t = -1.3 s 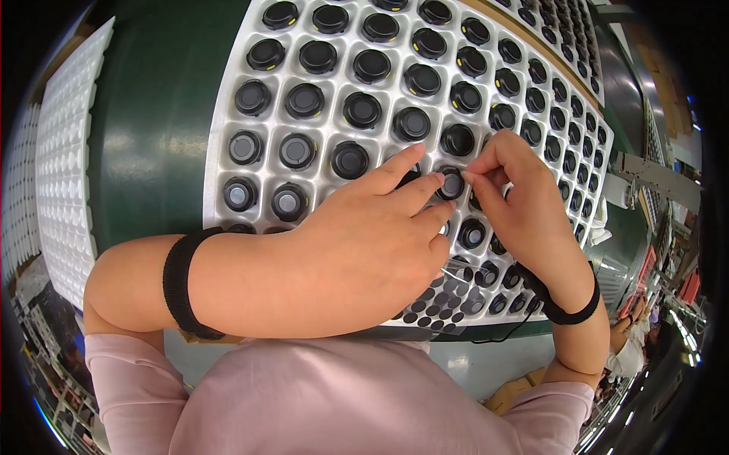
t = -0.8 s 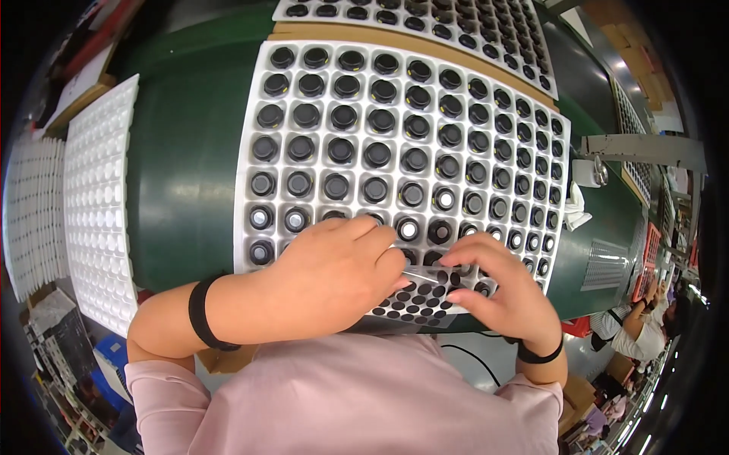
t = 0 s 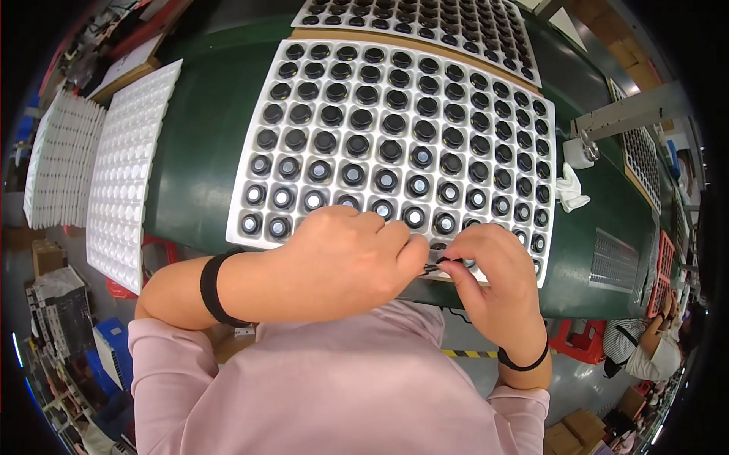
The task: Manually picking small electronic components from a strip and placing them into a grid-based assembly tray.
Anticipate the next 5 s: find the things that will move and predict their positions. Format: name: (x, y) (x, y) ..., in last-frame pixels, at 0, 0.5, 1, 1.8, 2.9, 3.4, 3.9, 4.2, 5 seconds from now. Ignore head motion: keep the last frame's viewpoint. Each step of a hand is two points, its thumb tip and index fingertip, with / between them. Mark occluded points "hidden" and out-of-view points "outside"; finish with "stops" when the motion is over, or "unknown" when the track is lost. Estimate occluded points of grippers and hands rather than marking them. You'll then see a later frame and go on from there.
clear sheet of black round stickers: (433, 268) (414, 255) (408, 245) (415, 244) (430, 245) (378, 267) (297, 261) (295, 250) (299, 243)
black round sticker: (442, 260) (428, 228) (425, 154) stops
black round sticker: hidden hidden hidden hidden (443, 229) (386, 241) (265, 175) (255, 166) (259, 169)
left hand: (401, 272)/(395, 250) (396, 247)/(389, 224) (398, 238)/(393, 214) (398, 242)/(392, 218) (391, 251)/(385, 225) (354, 274)/(341, 249) (283, 262)/(270, 243) (286, 257)/(265, 237) (290, 258)/(267, 239)
right hand: (447, 267)/(454, 257) (444, 237)/(450, 231) (442, 169)/(447, 164) (441, 172)/(444, 168) (449, 253)/(452, 230) (410, 250)/(408, 236) (301, 189)/(292, 177) (286, 159)/(285, 156) (289, 163)/(287, 159)

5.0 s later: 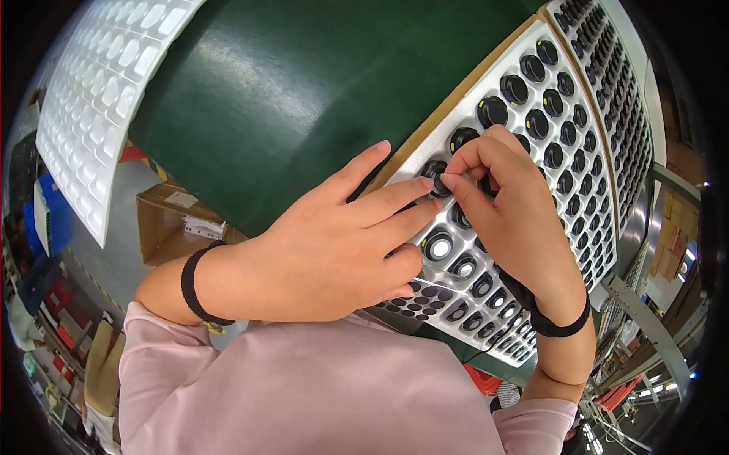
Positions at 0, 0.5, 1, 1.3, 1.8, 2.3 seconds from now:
clear sheet of black round stickers: (419, 299) (418, 301) (445, 312) (445, 312) (454, 359) (451, 365)
left hand: (383, 292)/(375, 266) (383, 293)/(378, 265) (397, 315)/(410, 270) (435, 342)/(452, 291) (440, 359)/(447, 343) (440, 366)/(441, 356)
right hand: (455, 180)/(461, 178) (457, 174)/(465, 172) (458, 314)/(468, 288) (469, 338)/(492, 308) (454, 370)/(479, 352) (450, 372)/(475, 366)

